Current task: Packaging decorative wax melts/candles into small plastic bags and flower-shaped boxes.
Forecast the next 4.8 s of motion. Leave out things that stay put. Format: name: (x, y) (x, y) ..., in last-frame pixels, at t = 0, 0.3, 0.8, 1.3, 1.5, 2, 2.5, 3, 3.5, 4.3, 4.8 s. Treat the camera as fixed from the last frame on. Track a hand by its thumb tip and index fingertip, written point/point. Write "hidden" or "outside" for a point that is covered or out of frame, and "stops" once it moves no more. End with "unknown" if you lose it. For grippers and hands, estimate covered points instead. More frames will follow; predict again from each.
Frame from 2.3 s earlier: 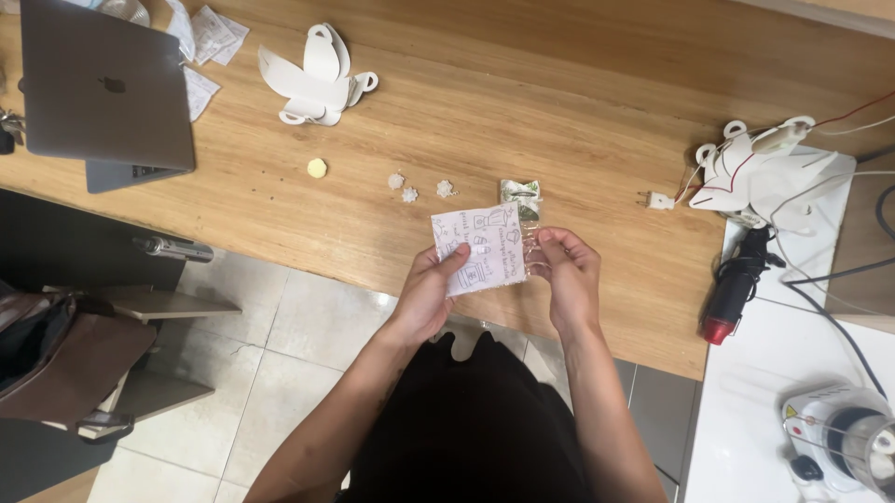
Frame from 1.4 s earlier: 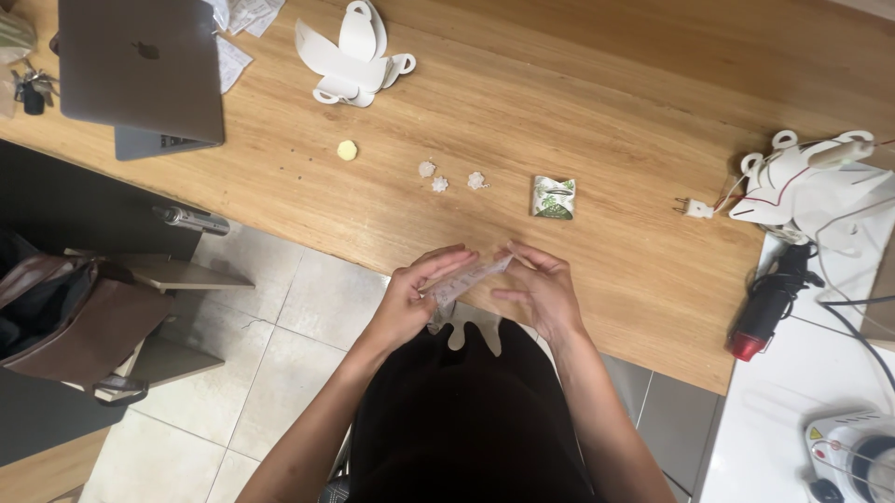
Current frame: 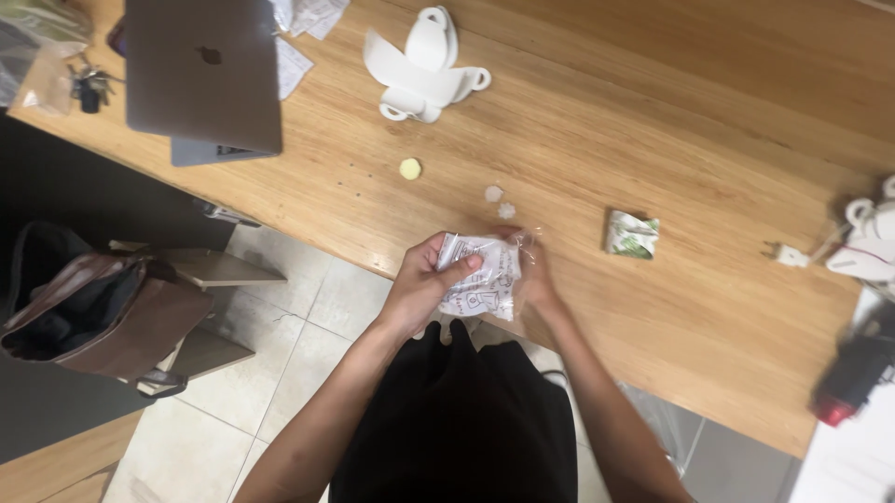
small printed plastic bag: (480, 275) (515, 273) (597, 304) (594, 296) (606, 295) (652, 287) (812, 382) (868, 389) (784, 410) (865, 412) outside
white flower wax melt: hidden (568, 285) (665, 323) (615, 300) (613, 287) (663, 314) (822, 415) hidden hidden hidden hidden
left hand: (476, 259)/(478, 253) (518, 258)/(514, 248) (580, 272)/(601, 269) (576, 269)/(602, 257) (581, 271)/(604, 256) (618, 277)/(654, 254) (776, 331)/(792, 280) (858, 380)/(864, 342) (830, 382)/(813, 361) (826, 375)/(841, 380) outside
right hand: (524, 241)/(508, 232) (565, 291)/(569, 262) (648, 324)/(664, 296) (736, 328)/(734, 251) (703, 345)/(744, 253) (760, 318)/(777, 296) outside outside (831, 412)/(833, 384) outside outside

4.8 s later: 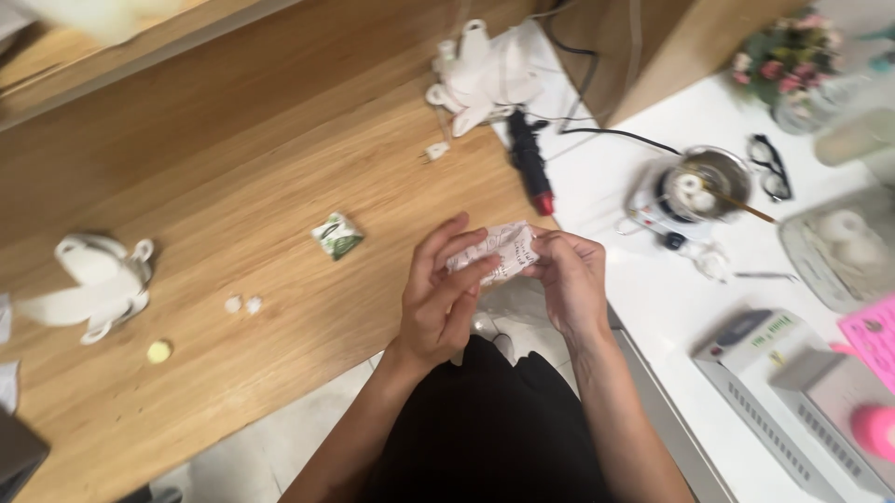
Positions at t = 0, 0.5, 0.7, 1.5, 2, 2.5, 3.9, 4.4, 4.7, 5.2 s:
small printed plastic bag: (492, 253) (685, 299) (754, 331) (751, 339) (545, 278) (365, 331) (309, 301) (406, 287) (412, 280) (410, 269)
petal-fold box, white inside with green leaf print: (95, 293) (95, 293) (95, 293) (95, 293) (95, 293) (95, 293) (120, 302) (401, 290) (407, 282) (410, 273)
left hand: (472, 274)/(484, 247) (656, 318)/(687, 296) (716, 338)/(754, 313) (729, 309)/(736, 295) (542, 296)/(544, 278) (356, 332)/(352, 320) (102, 328)/(82, 328) (375, 286)/(381, 275) (386, 282)/(358, 276) (402, 276)/(369, 268)
right hand: (544, 242)/(530, 245) (737, 296)/(728, 293) (799, 347)/(778, 351) (803, 345)/(772, 356) (555, 245)/(537, 257) (371, 303)/(364, 308) (321, 307)/(326, 299) (408, 285)/(414, 291) (415, 281)/(439, 264) (415, 274)/(435, 277)

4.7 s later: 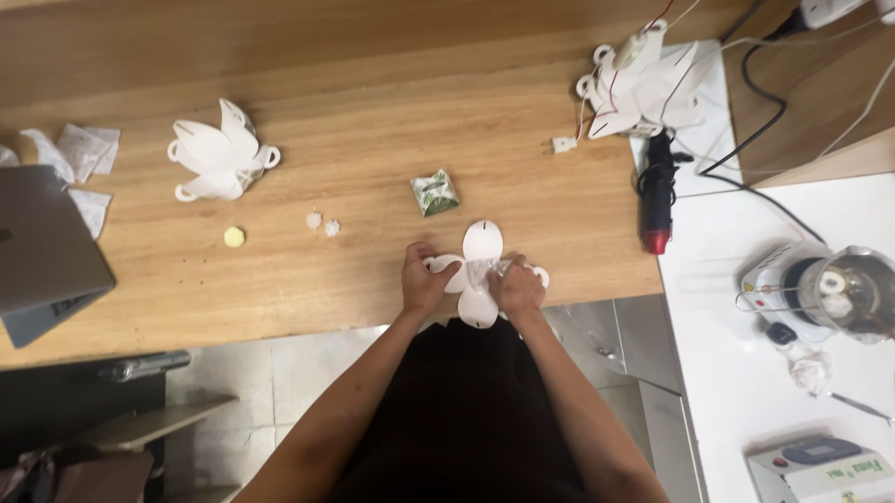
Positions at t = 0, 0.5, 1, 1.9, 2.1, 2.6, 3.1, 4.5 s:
petal-fold box, white inside with green leaf print: (481, 275) (489, 268) (496, 266) (491, 246) (488, 248) (479, 250) stops
left hand: (459, 266)/(434, 249) (479, 267)/(449, 246) (481, 263)/(472, 238) (485, 259)/(473, 254) (481, 257)/(469, 250) (474, 258)/(463, 249) (473, 261)/(463, 252) (449, 242)/(458, 233)
right hand: (486, 276)/(514, 269) (489, 270)/(506, 280) (523, 282)/(531, 266) (512, 251)/(506, 233) (502, 257)/(498, 239) (492, 259)/(488, 239) (491, 255)/(489, 247) (484, 250)/(485, 245)

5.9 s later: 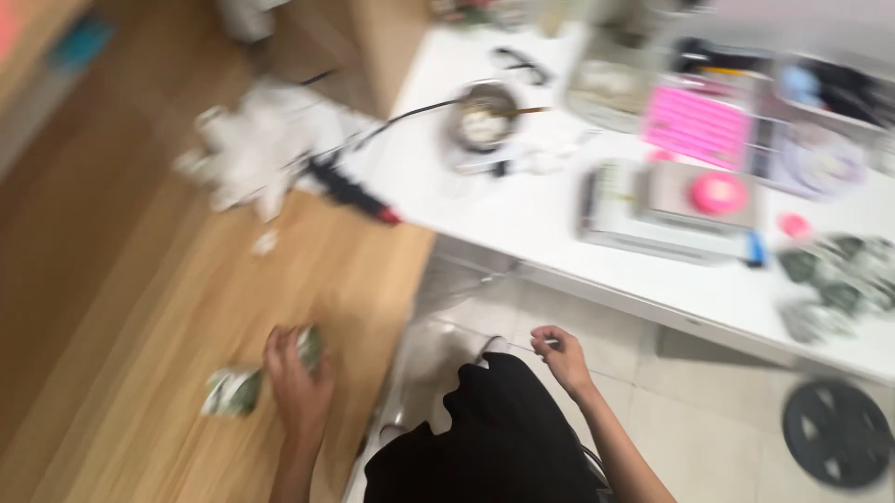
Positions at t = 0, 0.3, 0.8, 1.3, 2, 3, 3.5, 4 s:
petal-fold box, white inside with green leaf print: (306, 349) (327, 332) (362, 303) (398, 274) stops
white handheld thermometer gun: hidden outside outside outside outside outside outside (526, 64)
left hand: (337, 350)/(309, 324) (523, 260)/(521, 234) (835, 314)/(853, 291) (862, 285)/(864, 264) (458, 187)/(441, 195) outside outside (538, 52)/(534, 55)
right hand: (533, 340)/(531, 338) (671, 374)/(673, 370) (718, 495)/outside (791, 357)/(839, 342) (740, 373)/(772, 360) (778, 349)/(820, 334) (785, 333)/(811, 324) (782, 334)/(806, 323)

